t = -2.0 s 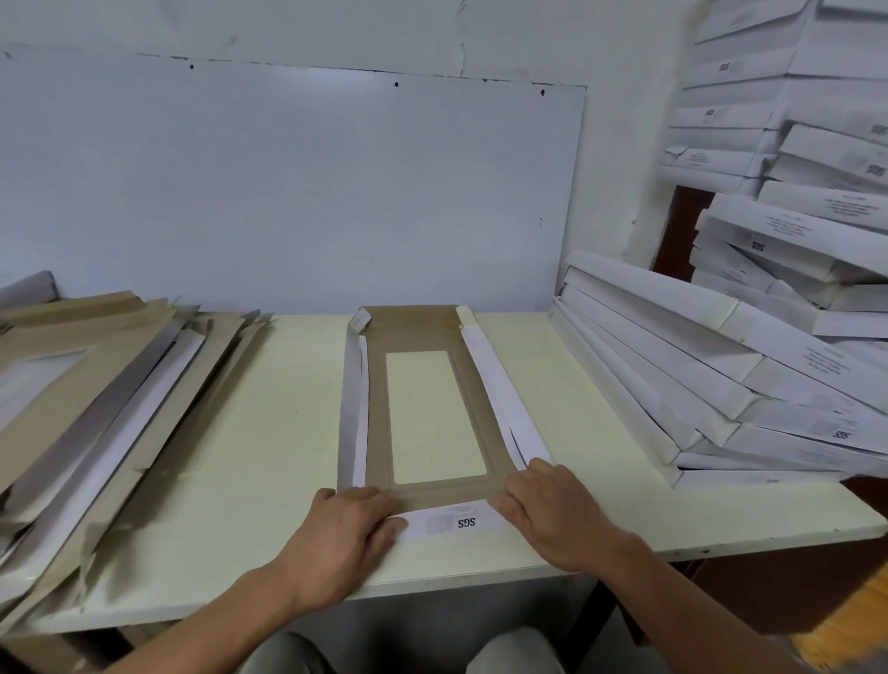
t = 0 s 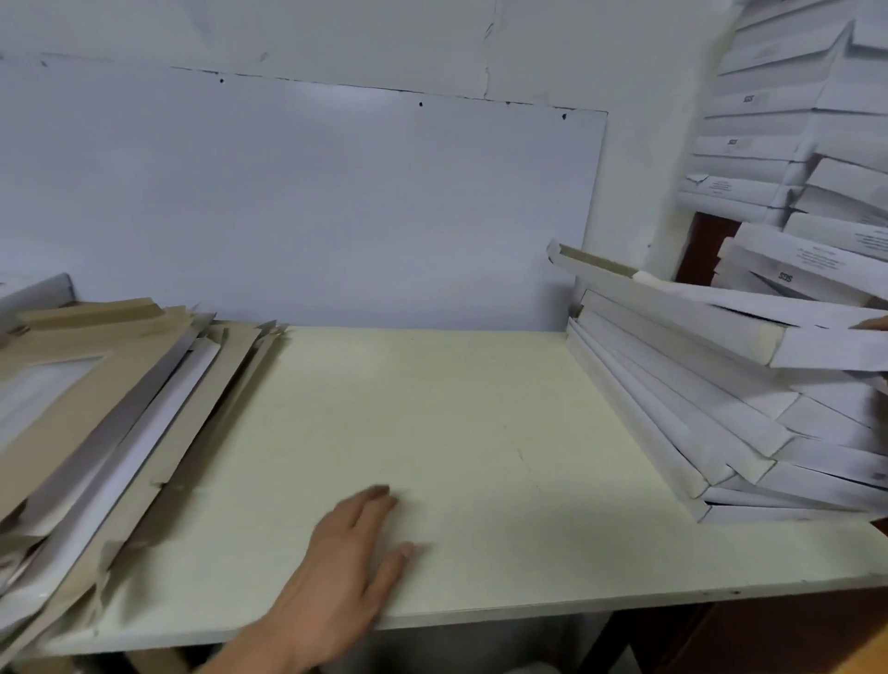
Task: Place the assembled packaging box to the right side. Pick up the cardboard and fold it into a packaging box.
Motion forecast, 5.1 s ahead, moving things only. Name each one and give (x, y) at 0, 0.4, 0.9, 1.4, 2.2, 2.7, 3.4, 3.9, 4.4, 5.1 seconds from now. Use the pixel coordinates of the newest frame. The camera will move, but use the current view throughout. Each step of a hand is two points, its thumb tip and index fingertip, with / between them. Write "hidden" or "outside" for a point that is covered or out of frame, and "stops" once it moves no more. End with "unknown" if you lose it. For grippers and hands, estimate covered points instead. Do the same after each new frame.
white windowed packaging box: (735, 311) (653, 282) stops
brown and white windowed cardboard box blank: (39, 393) (39, 393) outside outside (92, 393) (183, 389) (295, 429) (357, 447) (403, 464) (429, 468)

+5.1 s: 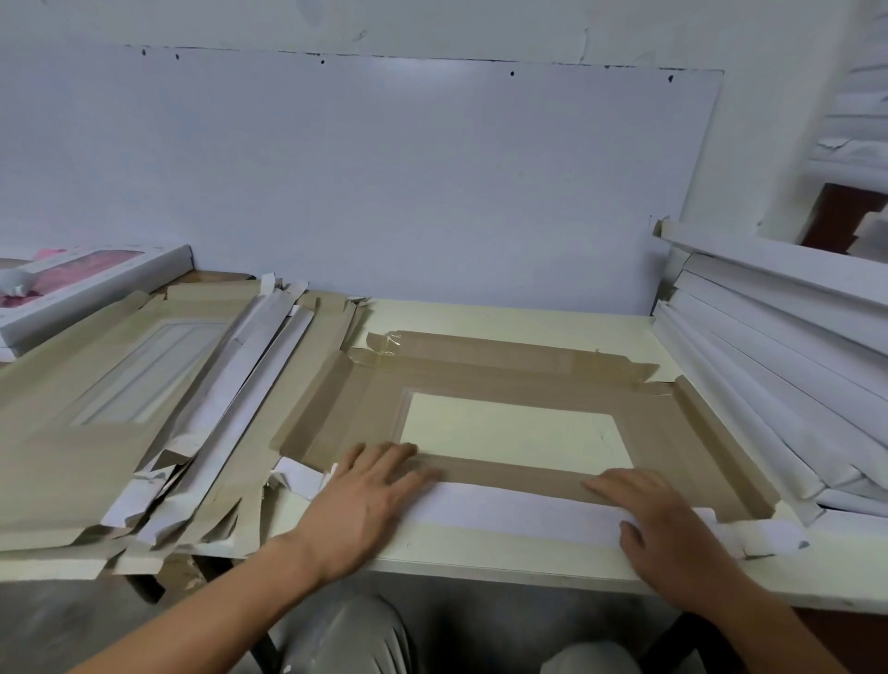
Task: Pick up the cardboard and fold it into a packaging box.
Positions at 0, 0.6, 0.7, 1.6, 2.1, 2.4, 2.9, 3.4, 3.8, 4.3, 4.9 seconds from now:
brown and white windowed cardboard box blank: (513, 436) (514, 435) (514, 434) (514, 436) (517, 437) (511, 435) (513, 439) (512, 439) (552, 421) (511, 421) (503, 420)
left hand: (388, 501)/(430, 469) (420, 525)/(437, 474) (393, 519)/(408, 467) (405, 464)/(406, 461) (454, 473)/(455, 435) (437, 478)/(427, 430) (392, 448)/(336, 465) (434, 461)/(428, 447) (529, 592)/(553, 568) (384, 522)/(418, 481) (307, 430)/(379, 377)
right hand: (626, 528)/(586, 486) (588, 555)/(582, 487) (629, 552)/(628, 489) (552, 469)/(535, 463) (502, 484)/(497, 440) (604, 485)/(603, 441) (622, 512)/(604, 486) (593, 518)/(644, 526) (504, 478)/(508, 494) (656, 438)/(599, 425) (582, 474)/(596, 482)

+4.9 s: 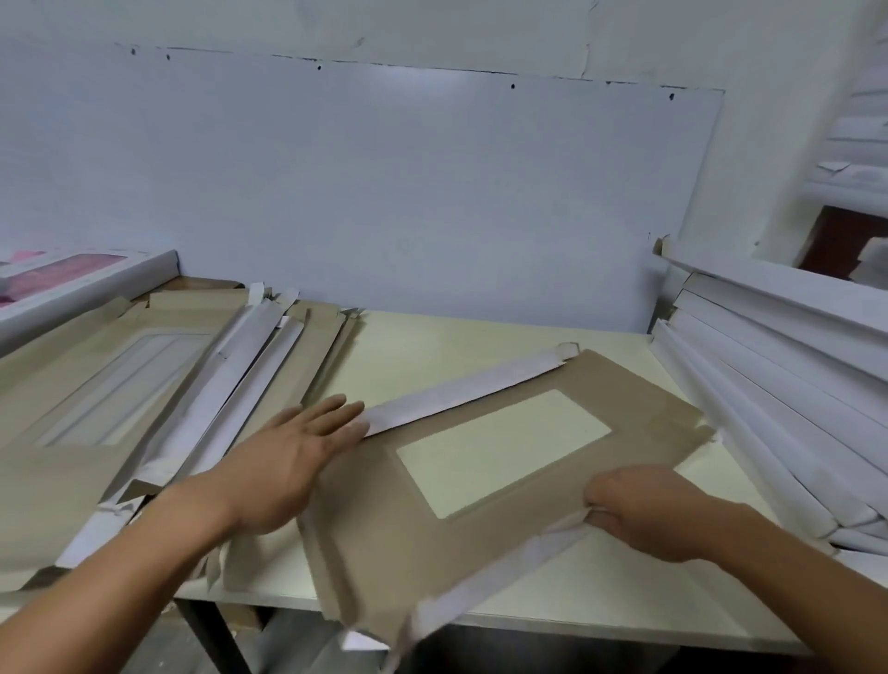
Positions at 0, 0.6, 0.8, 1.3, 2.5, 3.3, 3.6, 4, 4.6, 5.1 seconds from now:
brown and white windowed cardboard box blank: (502, 450) (514, 458) (515, 457) (508, 456) (515, 453) (521, 461) (513, 446) (512, 418) (515, 415) (518, 413)
left hand: (292, 460)/(371, 403) (473, 582)/(466, 507) (456, 586)/(460, 504) (407, 553)/(423, 495) (443, 489)/(443, 455) (349, 461)/(292, 466) (387, 466)/(380, 413) outside/(490, 597) (458, 520)/(449, 521) (488, 555)/(466, 548)
right hand: (585, 508)/(599, 516) (508, 521)/(496, 492) (536, 514)/(521, 469) (624, 520)/(617, 471) (558, 497)/(544, 465) (694, 560)/(750, 579) (615, 564)/(671, 588) (445, 502)/(437, 483) (577, 549)/(561, 525) (521, 565)/(509, 514)

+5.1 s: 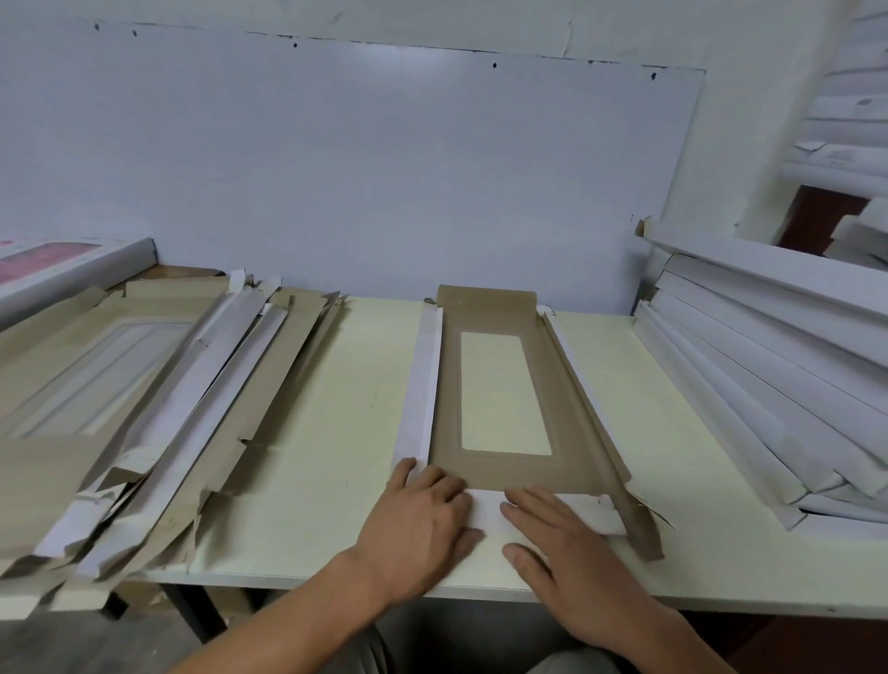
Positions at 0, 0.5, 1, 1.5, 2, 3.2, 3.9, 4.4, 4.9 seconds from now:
brown and white windowed cardboard box blank: (501, 392) (500, 391) (497, 396) (498, 398) (485, 429) (504, 396) (503, 395) (503, 397) (495, 397)
left hand: (473, 530)/(452, 525) (469, 504)/(434, 497) (477, 503)/(476, 484) (488, 513)/(470, 477) (401, 534)/(417, 532) (458, 597)/(454, 593) (480, 524)/(483, 505) (422, 517)/(412, 525) (498, 514)/(480, 446)
right hand: (505, 538)/(493, 491) (530, 515)/(519, 496) (503, 494)/(484, 457) (513, 506)/(523, 460) (644, 445)/(591, 433) (436, 418)/(437, 441) (474, 549)/(476, 489) (533, 555)/(541, 510) (492, 470)/(478, 441)

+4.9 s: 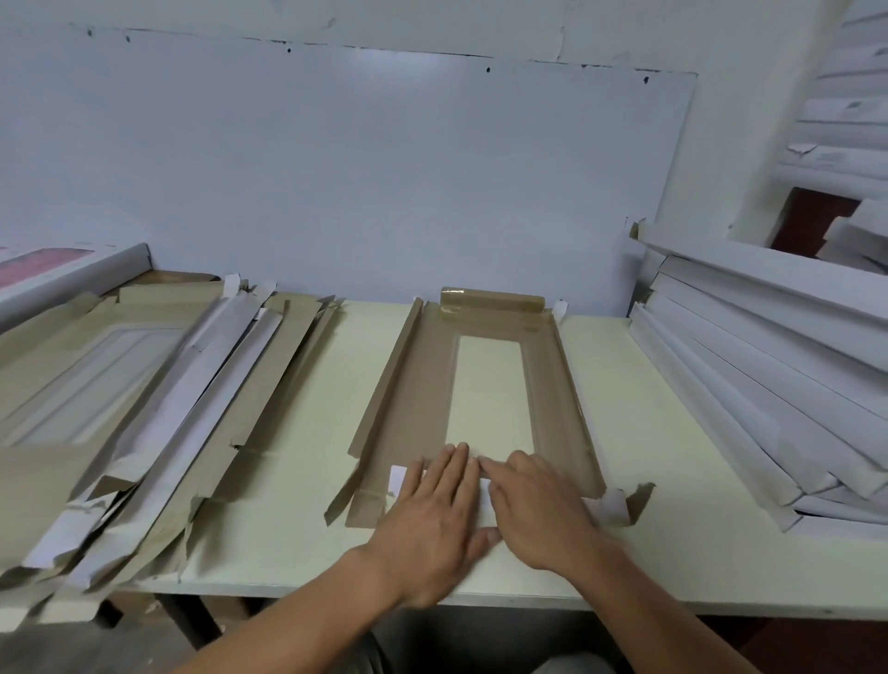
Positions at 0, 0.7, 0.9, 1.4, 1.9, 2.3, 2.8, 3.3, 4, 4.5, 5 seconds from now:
brown and white windowed cardboard box blank: (490, 402) (490, 399) (490, 399) (490, 401) (492, 401) (491, 404) (494, 408) (491, 411) (493, 417) stops
left hand: (493, 519)/(476, 451) (434, 477)/(409, 410) (341, 436)/(344, 411) (339, 492)/(402, 470) (401, 485)/(397, 491) (415, 489)/(398, 499) (418, 503)/(403, 511) (420, 507)/(409, 511) (404, 631)/(447, 527) (424, 526)/(407, 531) (421, 489)/(395, 516)
right hand: (488, 475)/(474, 446) (526, 472)/(515, 482) (505, 452)/(530, 493) (446, 561)/(427, 531) (450, 590)/(437, 560) (621, 425)/(619, 433) (584, 468)/(587, 447) (589, 498)/(581, 506) (574, 543)/(588, 552) (574, 525)/(611, 552) (585, 509)/(629, 543)

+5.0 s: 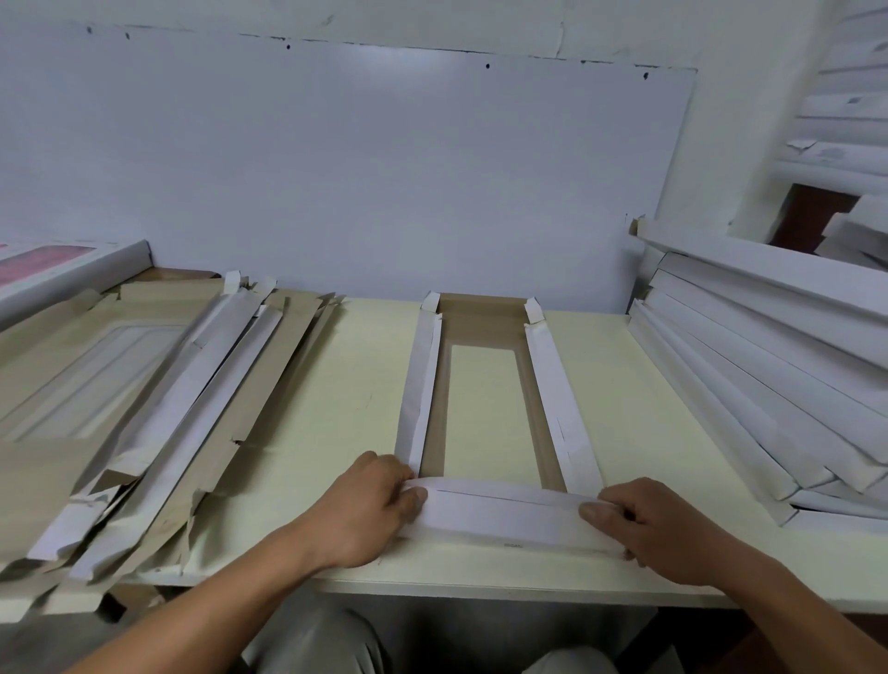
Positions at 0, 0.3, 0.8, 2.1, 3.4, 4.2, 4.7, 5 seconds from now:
brown and white windowed cardboard box blank: (487, 414) (488, 413) (487, 412) (501, 438) (505, 407) stops
left hand: (419, 483)/(393, 510) (418, 474)/(410, 490) (462, 498)/(440, 508) (472, 614)/(526, 563) (480, 510)/(473, 515) (460, 506)/(484, 490) (490, 567)/(467, 515) (466, 570)/(484, 503)
right hand: (582, 504)/(626, 537) (567, 504)/(575, 505) (549, 522)/(562, 533) (449, 475)/(466, 475) (479, 598)/(471, 569) (623, 523)/(627, 535) (611, 516)/(616, 526) (596, 513)/(605, 514)

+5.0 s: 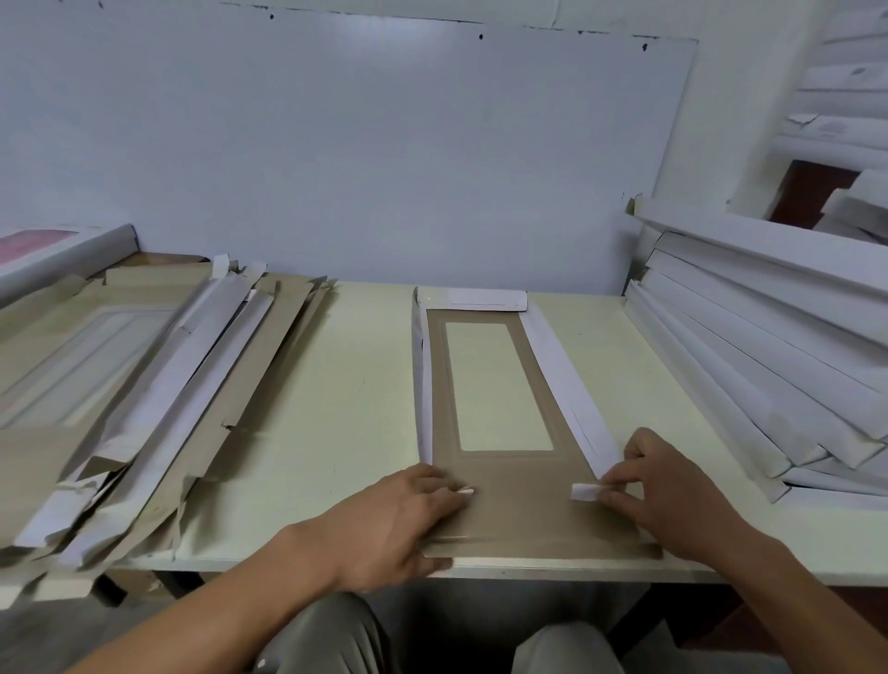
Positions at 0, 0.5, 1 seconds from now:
left hand: (460, 551)/(478, 484) (450, 497)/(441, 509) (454, 477)/(444, 493)
right hand: (590, 493)/(599, 493) (598, 494)/(622, 510) (609, 479)/(634, 504)

